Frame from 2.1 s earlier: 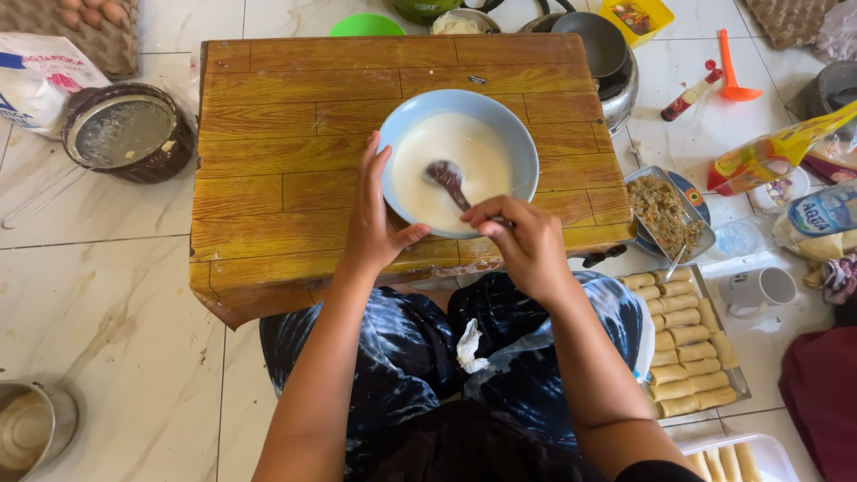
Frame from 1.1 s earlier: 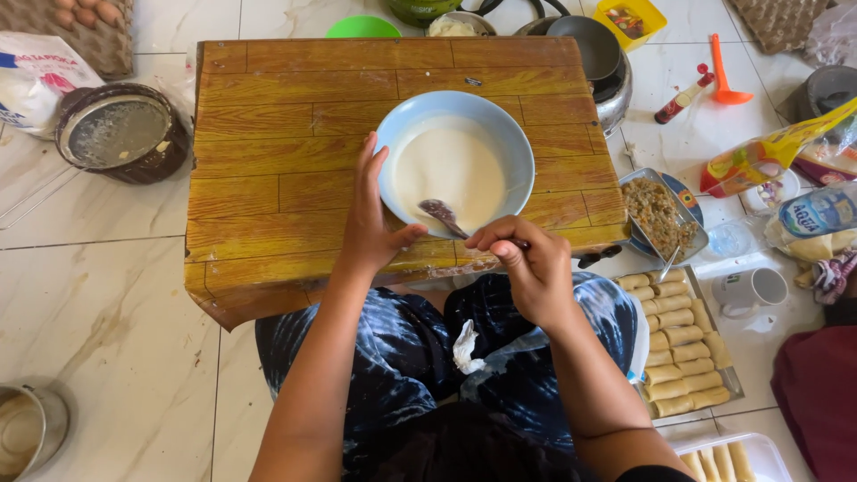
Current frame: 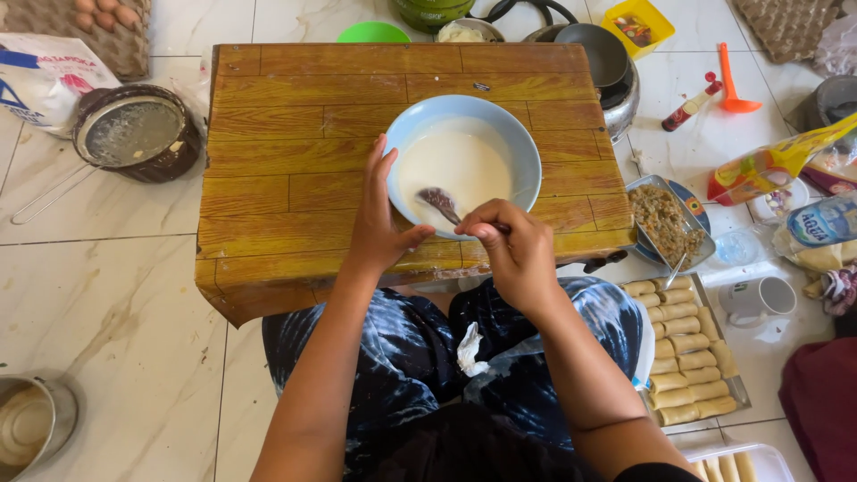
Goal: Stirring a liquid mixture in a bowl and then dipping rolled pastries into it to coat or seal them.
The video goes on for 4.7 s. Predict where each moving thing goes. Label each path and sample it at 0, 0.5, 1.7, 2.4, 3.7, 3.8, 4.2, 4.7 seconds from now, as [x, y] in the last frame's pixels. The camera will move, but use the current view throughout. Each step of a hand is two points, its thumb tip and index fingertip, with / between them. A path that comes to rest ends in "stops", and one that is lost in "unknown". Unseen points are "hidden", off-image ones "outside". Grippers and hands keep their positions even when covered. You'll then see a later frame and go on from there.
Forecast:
brown spoon: [455, 218] [487, 203] [455, 209] [468, 217] [462, 201] [468, 193] [453, 204] [496, 196]
left hand: [441, 234]/[399, 149] [441, 233]/[398, 148] [443, 235]/[399, 150] [441, 234]/[398, 151] [438, 227]/[403, 160] [431, 217]/[403, 160] [418, 205]/[404, 159] [416, 209]/[397, 160]
right hand: [471, 222]/[467, 232] [483, 212]/[486, 223] [469, 217]/[465, 226] [484, 222]/[478, 234] [500, 230]/[485, 225] [517, 212]/[495, 213] [503, 220]/[482, 223] [516, 218]/[511, 214]

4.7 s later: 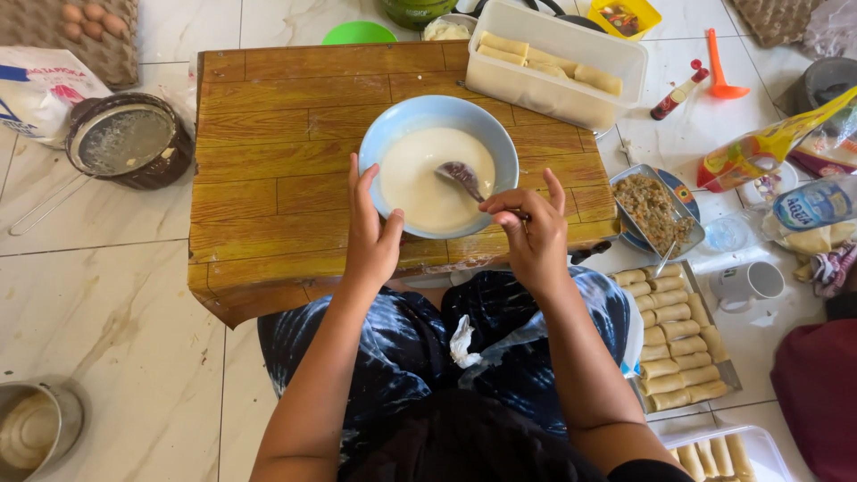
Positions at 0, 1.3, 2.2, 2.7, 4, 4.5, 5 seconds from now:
light blue bowl: [439, 166] [439, 171] [438, 169] [433, 179] [433, 191] stops
brown spoon: [477, 194] [441, 207] [441, 207] [441, 207] [443, 226] [471, 216] [434, 246]
small plastic container of rolled pastries: [554, 67] [555, 65] [550, 136] stops
left hand: [399, 209]/[379, 162] [397, 218]/[371, 160] [392, 218]/[368, 156] [390, 233]/[363, 169] [386, 244]/[369, 172] stops
right hand: [496, 216]/[493, 211] [582, 108]/[578, 93] [522, 198]/[527, 180] [521, 205]/[522, 187] [465, 255]/[455, 246] [476, 242]/[472, 237] [436, 286]/[429, 275]

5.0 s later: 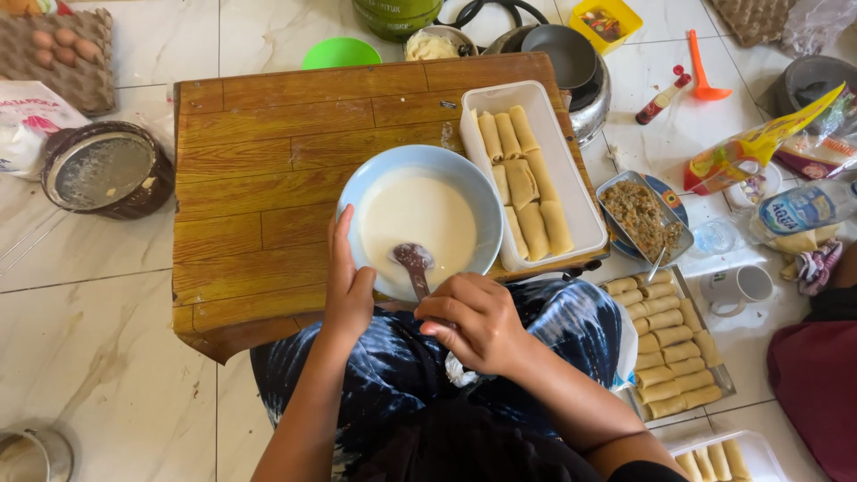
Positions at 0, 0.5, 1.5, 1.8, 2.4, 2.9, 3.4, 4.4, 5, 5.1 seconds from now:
light blue bowl: [420, 224] [421, 222] [414, 201] stops
brown spoon: [419, 280] [453, 250] [432, 232] stops
rectangular metal dish of filling: [643, 220] [643, 220] [643, 220] [643, 220] [643, 220] [607, 172] [597, 186] [522, 202] [515, 201] [515, 201]
blue-rimmed plate with orange flowers: [652, 213] [652, 213] [652, 213] [652, 213] [652, 213] [652, 213] [652, 213] [652, 213] [647, 161] [642, 164]
left hand: [368, 274]/[352, 204] [370, 270]/[351, 202] [407, 261]/[387, 215] [582, 315]/[596, 264] [650, 238]/[641, 212] [602, 219]/[583, 205] [585, 222]/[573, 207] [601, 222]/[593, 196] stops
right hand: [421, 325]/[415, 311] [456, 292]/[452, 282] [487, 285]/[491, 265] [570, 259]/[575, 245] [653, 228]/[653, 222] [635, 221]/[635, 224] [632, 226]/[629, 231] [578, 224]/[572, 233] [598, 222]/[591, 231] [608, 223]/[602, 228]

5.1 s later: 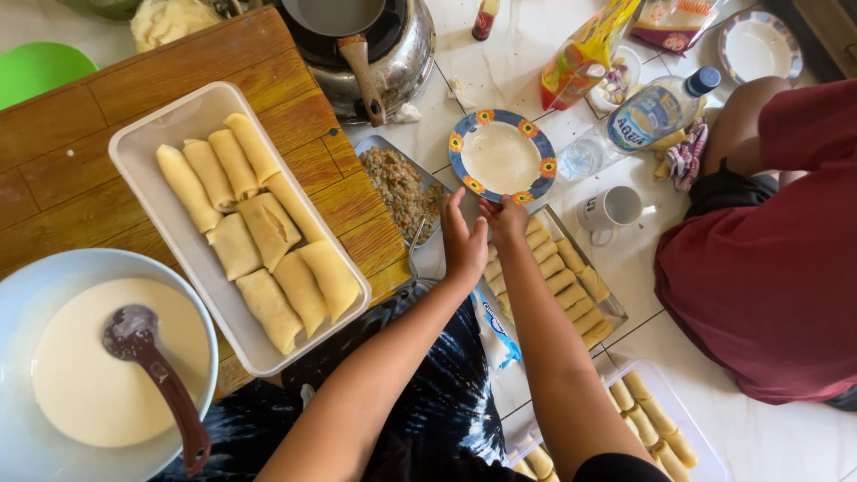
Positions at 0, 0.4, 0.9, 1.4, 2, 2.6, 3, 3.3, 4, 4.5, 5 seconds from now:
blue-rimmed plate with orange flowers: [502, 157] [499, 156] [372, 368] outside outside outside outside stops
rolled pastry: [269, 228] [269, 228] [269, 228] [269, 228] [269, 228] [269, 228] [269, 228] [269, 228] [345, 286] [338, 289] [319, 323]
left hand: [482, 221]/[464, 189] [467, 222]/[435, 190] [375, 356]/[318, 257] outside outside outside [70, 430]/[75, 407] [241, 382]/[261, 347] [265, 373]/[275, 347] [251, 392]/[269, 351] outside/[112, 469]
right hand: [509, 194]/[506, 199] [540, 201]/[535, 205] [579, 240]/[564, 255] [225, 287]/[248, 304] [338, 261]/[334, 244] [294, 267]/[274, 238] [327, 207]/[311, 188] [313, 264]/[302, 247] [333, 267]/[329, 258] [324, 278]/[334, 245] [337, 311]/[309, 269]

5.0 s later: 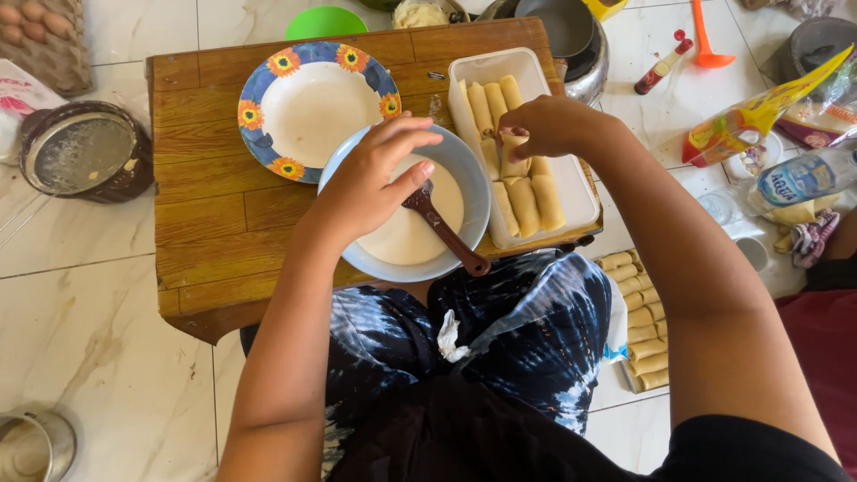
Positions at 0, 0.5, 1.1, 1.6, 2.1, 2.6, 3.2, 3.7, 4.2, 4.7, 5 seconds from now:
brown spoon: [441, 228] [441, 228] [441, 228] [457, 170] [446, 182] [455, 178] [457, 175] [466, 168] [470, 175] [469, 180] [451, 188]
rolled pastry: [514, 153] [419, 182] [352, 226] [352, 226] [352, 226] [352, 226] [352, 226] [352, 226] [352, 226] [357, 228] [359, 229]
left hand: [429, 167]/[440, 141] [334, 161]/[336, 136] [310, 179]/[313, 160] [318, 177]/[324, 160] [323, 177]/[327, 160] [316, 176]/[322, 160] stops
right hand: [518, 159]/[501, 129] [429, 174]/[418, 146] [450, 278]/[433, 213] [483, 171]/[476, 169] [482, 159]/[474, 161] [501, 151]/[490, 153] [492, 163]/[484, 164] [509, 151]/[497, 152] [508, 160]/[496, 162] [507, 166]/[498, 166] [485, 171]/[474, 172]

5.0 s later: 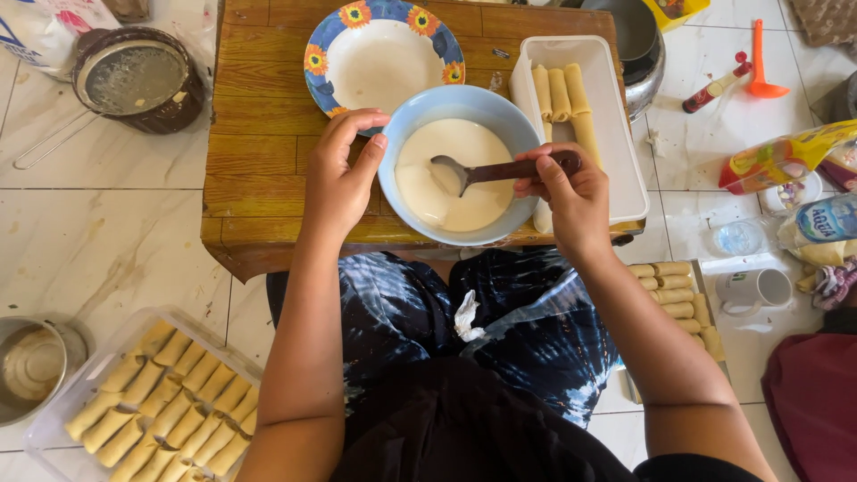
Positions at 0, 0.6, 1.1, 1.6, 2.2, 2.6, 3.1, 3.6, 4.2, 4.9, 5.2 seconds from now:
brown spoon: [506, 170] [503, 177] [513, 176] [508, 205] [506, 222] [501, 227] [503, 225] [512, 188] [503, 201] [485, 219] [493, 196]
rolled pastry: [426, 191] [419, 197] [420, 193] [422, 201] [424, 208] [424, 210] [426, 210] [420, 202] [411, 198] [406, 204] [406, 203]
left hand: [385, 138]/[393, 123] [380, 137]/[386, 123] [375, 135]/[383, 121] [379, 135]/[387, 122] [386, 138]/[394, 125] [386, 140]/[394, 125] [384, 140]/[391, 126] [378, 136]/[386, 124] [372, 135]/[383, 124] stops
right hand: [548, 156]/[536, 155] [557, 158]/[542, 160] [575, 165]/[562, 163] [569, 205]/[554, 202] [566, 222]/[549, 222] [556, 233]/[539, 232] [560, 228]/[543, 228] [577, 172]/[561, 175] [563, 193]/[549, 194] [529, 219]/[516, 218] [550, 176]/[529, 182]

